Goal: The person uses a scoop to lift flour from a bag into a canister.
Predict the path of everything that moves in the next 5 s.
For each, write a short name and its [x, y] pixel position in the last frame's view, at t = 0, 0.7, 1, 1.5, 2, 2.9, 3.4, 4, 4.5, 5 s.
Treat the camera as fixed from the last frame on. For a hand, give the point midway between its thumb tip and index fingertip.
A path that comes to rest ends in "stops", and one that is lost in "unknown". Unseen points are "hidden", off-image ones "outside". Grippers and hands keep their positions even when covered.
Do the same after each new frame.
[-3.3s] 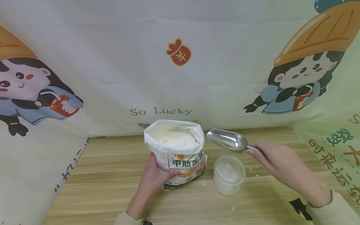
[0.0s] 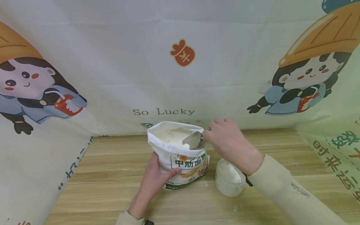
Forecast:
metal flour scoop: [195, 140] [189, 140] [188, 140] [187, 142] [187, 142] [188, 137] [191, 136] [195, 135] [200, 134] [208, 135]
right hand: [201, 140] [193, 140] [192, 140] [191, 141] [190, 141] [197, 136] [200, 136] [204, 136] [209, 136] [216, 138]

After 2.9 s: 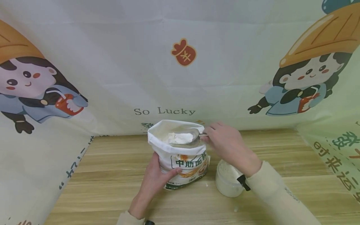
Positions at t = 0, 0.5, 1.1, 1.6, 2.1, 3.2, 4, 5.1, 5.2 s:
metal flour scoop: [188, 137] [191, 136] [195, 135] [201, 135] [208, 136] [232, 143] [247, 158] [247, 167] [248, 167]
right hand: [198, 136] [200, 136] [205, 136] [210, 136] [216, 138] [239, 147] [253, 158] [255, 165] [256, 165]

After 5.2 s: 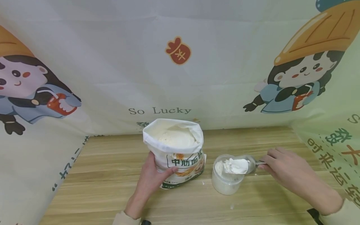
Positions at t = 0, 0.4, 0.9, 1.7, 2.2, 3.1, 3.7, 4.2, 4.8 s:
metal flour scoop: [243, 165] [242, 164] [243, 164] [245, 157] [238, 147] [215, 137] [203, 137] [201, 139] [197, 139]
right hand: [251, 163] [249, 160] [249, 161] [252, 155] [246, 150] [222, 141] [211, 139] stops

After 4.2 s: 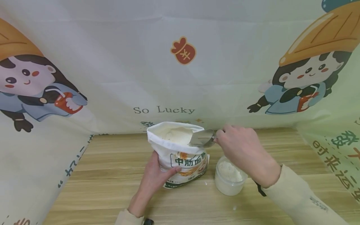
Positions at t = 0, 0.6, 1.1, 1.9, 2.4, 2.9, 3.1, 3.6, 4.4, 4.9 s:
metal flour scoop: [205, 139] [201, 139] [197, 138] [189, 136] [185, 136] [184, 136] [184, 136] [183, 135] [182, 133] [188, 134]
right hand: [211, 139] [214, 141] [212, 141] [201, 139] [196, 138] [194, 137] [194, 137] [194, 137] [192, 136] [197, 136]

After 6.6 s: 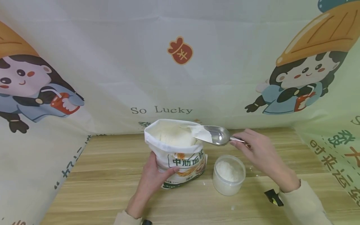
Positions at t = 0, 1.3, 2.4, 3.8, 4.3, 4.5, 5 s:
metal flour scoop: [215, 135] [247, 162] [244, 165] [228, 133] [210, 129] [205, 130] [196, 135]
right hand: [223, 140] [251, 161] [249, 160] [238, 134] [218, 127] [215, 127] [205, 130]

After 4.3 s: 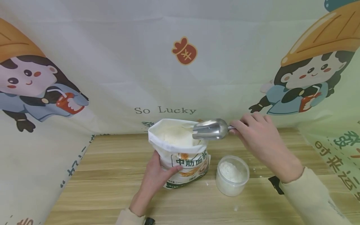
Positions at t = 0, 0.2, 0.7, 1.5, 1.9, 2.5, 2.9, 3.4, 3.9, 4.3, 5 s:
metal flour scoop: [214, 129] [209, 130] [200, 135] [191, 140] [187, 141] [183, 142] [182, 143] [182, 144] [185, 140] [188, 138] [193, 136]
right hand: [222, 128] [218, 128] [209, 131] [199, 135] [193, 137] [189, 139] [188, 140] [187, 140] [191, 138] [195, 135] [201, 134]

